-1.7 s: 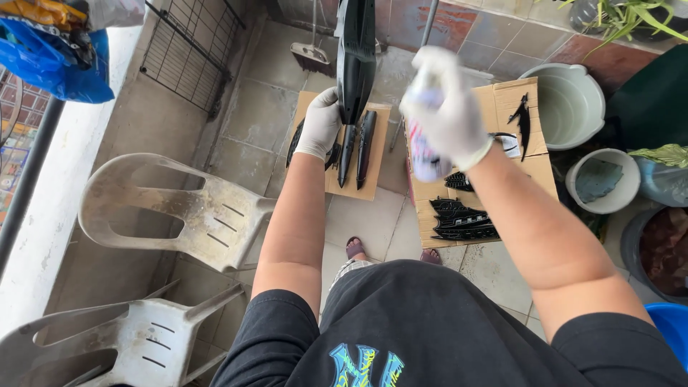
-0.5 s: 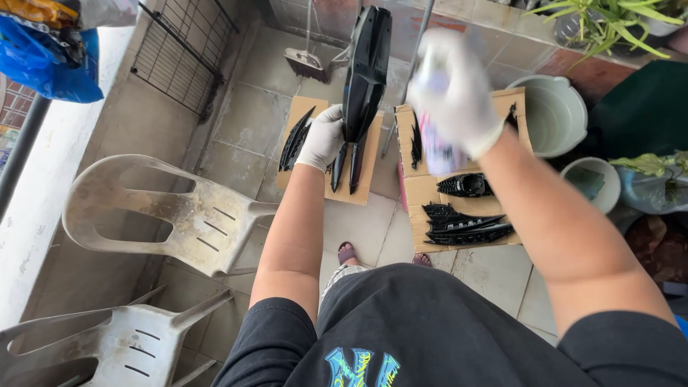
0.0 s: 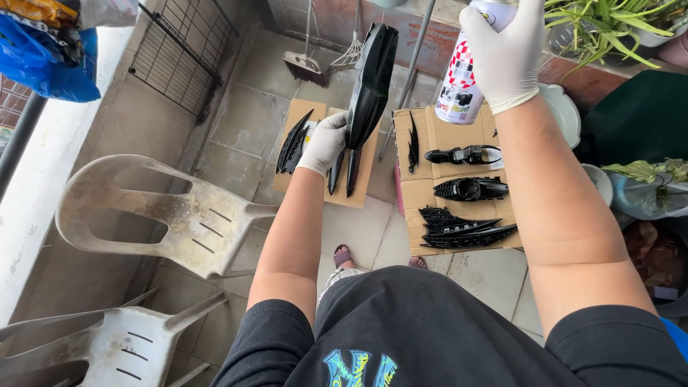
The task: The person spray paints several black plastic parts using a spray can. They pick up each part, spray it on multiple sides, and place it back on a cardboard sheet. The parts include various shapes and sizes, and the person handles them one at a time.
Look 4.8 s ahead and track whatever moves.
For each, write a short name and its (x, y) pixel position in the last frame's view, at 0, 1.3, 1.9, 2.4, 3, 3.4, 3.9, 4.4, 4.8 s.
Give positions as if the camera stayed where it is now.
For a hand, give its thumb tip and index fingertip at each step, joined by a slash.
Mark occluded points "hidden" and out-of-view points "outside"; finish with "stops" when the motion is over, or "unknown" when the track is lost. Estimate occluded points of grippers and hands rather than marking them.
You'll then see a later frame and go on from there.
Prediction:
white spray paint can: (470, 65) (428, 154) (406, 196) (425, 72) (409, 198) (464, 83) (390, 216) (400, 180) (408, 190)
glossy black oval hull-shaped plastic part: (371, 84) (379, 86) (359, 83) (363, 83) (351, 82) (353, 86) (351, 83) (351, 108) (355, 112)
left hand: (356, 128)/(365, 123) (360, 127)/(365, 125) (355, 111)/(357, 108) (354, 116)/(360, 109) (341, 114)/(344, 109) (342, 114)/(347, 106) (343, 104)/(345, 106) (347, 118)/(351, 116) (348, 119)/(353, 117)
right hand: (469, 21)/outside (399, 116)/(405, 78) (376, 173)/(374, 137) (415, 37)/(429, 13) (382, 179)/(379, 143) (460, 41)/(483, 9) (361, 203)/(358, 165) (375, 162)/(379, 122) (384, 174)/(393, 135)

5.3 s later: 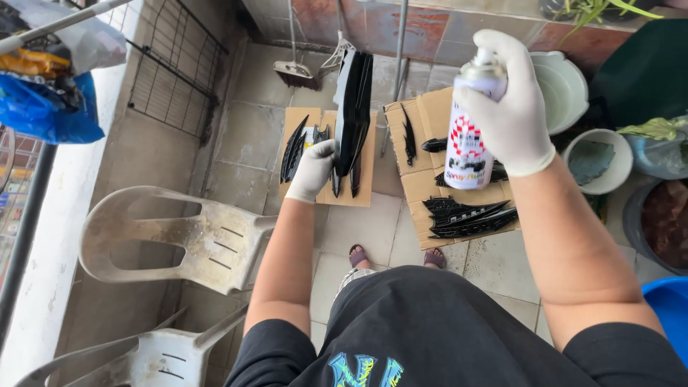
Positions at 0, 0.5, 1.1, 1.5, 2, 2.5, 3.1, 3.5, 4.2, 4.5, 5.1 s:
white spray paint can: (473, 124) (454, 130) (417, 174) (422, 173) (429, 166) (434, 158) (431, 144) (404, 199) (430, 131) (415, 111) (416, 114)
glossy black oval hull-shaped plastic part: (353, 111) (336, 119) (325, 99) (327, 104) (328, 101) (333, 99) (329, 91) (334, 88) (362, 104) (365, 104) (363, 98)
left hand: (335, 163)/(342, 159) (314, 153)/(327, 139) (302, 120)/(308, 112) (298, 128)/(305, 114) (296, 129)/(306, 112) (304, 122)/(311, 114) (313, 121)/(321, 114) (329, 129)/(335, 116) (361, 145)/(369, 140) (360, 147)/(368, 138) (359, 136)/(365, 130)
right hand: (463, 92)/(477, 43) (435, 97)/(437, 45) (382, 150)/(382, 98) (393, 145)/(389, 100) (396, 143)/(390, 93) (401, 138)/(408, 84) (405, 123)/(417, 69) (377, 180)/(371, 144) (411, 107)/(418, 62) (396, 84)/(396, 38) (388, 91)/(393, 41)

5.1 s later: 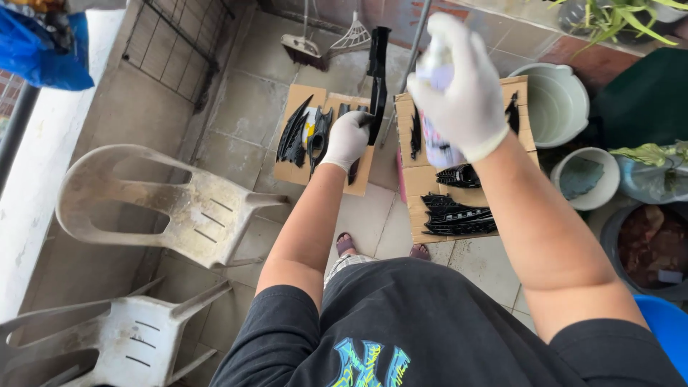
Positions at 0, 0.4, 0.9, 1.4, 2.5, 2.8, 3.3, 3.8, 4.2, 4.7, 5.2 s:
white spray paint can: (441, 105) (421, 216) (466, 173) (483, 165) (435, 152) (443, 119) (485, 91) (455, 196) (459, 176) (429, 187) (450, 205)
glossy black oval hull-shaped plastic part: (377, 84) (370, 80) (375, 82) (366, 87) (383, 81) (388, 81) (383, 89) (363, 80) (359, 74) (366, 75) (391, 82)
left hand: (368, 122)/(374, 117) (368, 115)/(372, 110) (373, 121)/(371, 120) (355, 121)/(355, 122) (375, 124)/(377, 122) (378, 125)/(380, 122) (377, 131)/(379, 123) (363, 112)/(362, 110) (359, 107)/(358, 105) (369, 109)/(369, 105) (389, 120)/(388, 110)
right hand: (415, 78)/(431, 25) (393, 201)/(387, 164) (447, 145)/(466, 96) (473, 138)/(494, 91) (413, 117)/(427, 63) (418, 90)/(432, 45) (470, 60)/(495, 7) (431, 176)/(438, 128) (436, 150)/(451, 102) (401, 160)/(405, 119) (429, 182)/(435, 143)

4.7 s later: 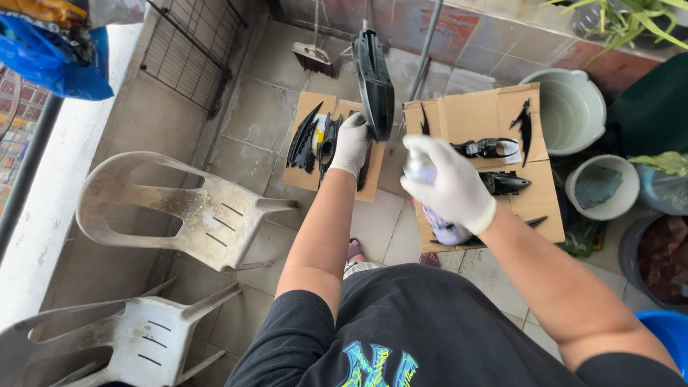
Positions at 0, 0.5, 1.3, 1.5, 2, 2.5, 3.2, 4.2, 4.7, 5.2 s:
white spray paint can: (434, 199) (456, 217) (570, 274) (549, 270) (517, 247) (517, 239) (518, 236) (522, 231) stops
glossy black oval hull-shaped plastic part: (374, 84) (400, 91) (465, 110) (473, 104) (477, 114) (477, 117) (473, 119) (472, 117) (474, 109) (474, 109)
left hand: (377, 118)/(376, 114) (396, 129)/(395, 119) (440, 125)/(445, 121) (463, 119)/(461, 116) (458, 116)/(459, 116) (455, 118)/(454, 118) (447, 121)/(450, 118) (437, 92)/(442, 117) (452, 80)/(445, 109) (449, 83)/(441, 109)
right hand: (406, 171)/(410, 131) (434, 193)/(440, 155) (569, 252)/(611, 239) (552, 248)/(593, 238) (520, 232)/(558, 225) (520, 224)/(555, 219) (520, 222)/(555, 216) (527, 216)/(560, 211) stops

